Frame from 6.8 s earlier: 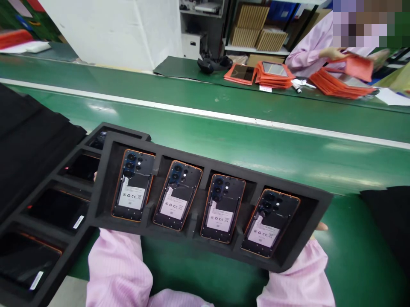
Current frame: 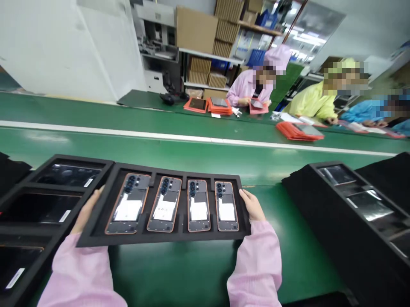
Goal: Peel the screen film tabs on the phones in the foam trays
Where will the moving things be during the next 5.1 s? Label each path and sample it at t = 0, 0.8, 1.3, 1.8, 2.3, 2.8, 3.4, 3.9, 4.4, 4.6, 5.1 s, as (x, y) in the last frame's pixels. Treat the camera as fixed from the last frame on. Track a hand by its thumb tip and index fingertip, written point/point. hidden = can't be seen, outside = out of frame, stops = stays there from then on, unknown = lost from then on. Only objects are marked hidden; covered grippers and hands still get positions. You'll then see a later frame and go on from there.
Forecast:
black foam tray: (172, 206) (184, 235) (197, 225) stops
orange-edged phone: (129, 203) (143, 234) (147, 231) (143, 229) (138, 232) (134, 234) (165, 225) (169, 230) (176, 280) (169, 290) (161, 240)
orange-edged phone: (165, 204) (179, 230) (180, 225) (180, 225) (175, 230) (175, 230) (173, 223) (176, 227) (188, 279) (183, 286) (170, 234)
orange-edged phone: (198, 205) (214, 227) (210, 228) (209, 231) (177, 227) (177, 227) (175, 230) (179, 233) (190, 293) (184, 302) (171, 237)
orange-edged phone: (226, 206) (240, 218) (223, 215) (211, 216) (182, 219) (181, 218) (184, 224) (187, 230) (196, 297) (191, 306) (178, 234)
left hand: (108, 186)/(116, 187) (127, 223)/(127, 208) (154, 203)/(159, 198) (145, 199)/(151, 197) (133, 201)/(153, 197) (131, 198)/(154, 186) (176, 213)/(177, 187) (171, 211)/(173, 185) outside/(212, 299) outside (182, 271)/(165, 219)
right hand: (240, 189)/(236, 190) (235, 225)/(249, 211) (217, 214)/(232, 197) (205, 221)/(218, 198) (170, 221)/(189, 200) (168, 219)/(190, 191) (171, 226)/(193, 181) (166, 245)/(179, 201) (186, 248)/(172, 264) (188, 249)/(179, 254) (176, 244)/(178, 242)

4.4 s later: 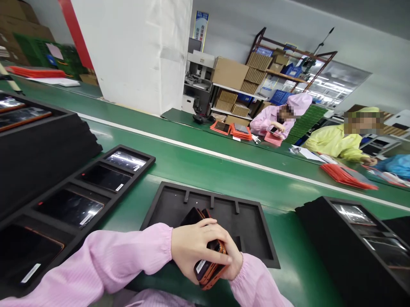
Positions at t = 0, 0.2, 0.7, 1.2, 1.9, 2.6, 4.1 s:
orange-edged phone: (201, 247) (197, 251) (192, 217) (197, 216) (194, 221) (194, 226) (195, 228)
orange-edged phone: (207, 253) (204, 256) (196, 217) (200, 217) (199, 224) (198, 230) (199, 232)
orange-edged phone: (211, 258) (208, 260) (200, 217) (205, 217) (202, 222) (202, 227) (203, 229)
orange-edged phone: (216, 262) (212, 265) (205, 217) (209, 217) (206, 221) (207, 226) (207, 228)
left hand: (204, 288)/(228, 265) (203, 298)/(230, 266) (205, 243)/(202, 200) (210, 248)/(202, 196) (204, 254)/(202, 200) (206, 259)/(203, 203) (206, 260)/(203, 205)
right hand: (212, 224)/(199, 236) (214, 225)/(205, 230) (203, 223)/(200, 227) (191, 235)/(200, 201) (191, 236)/(201, 205) (189, 244)/(200, 209) (189, 246)/(201, 208)

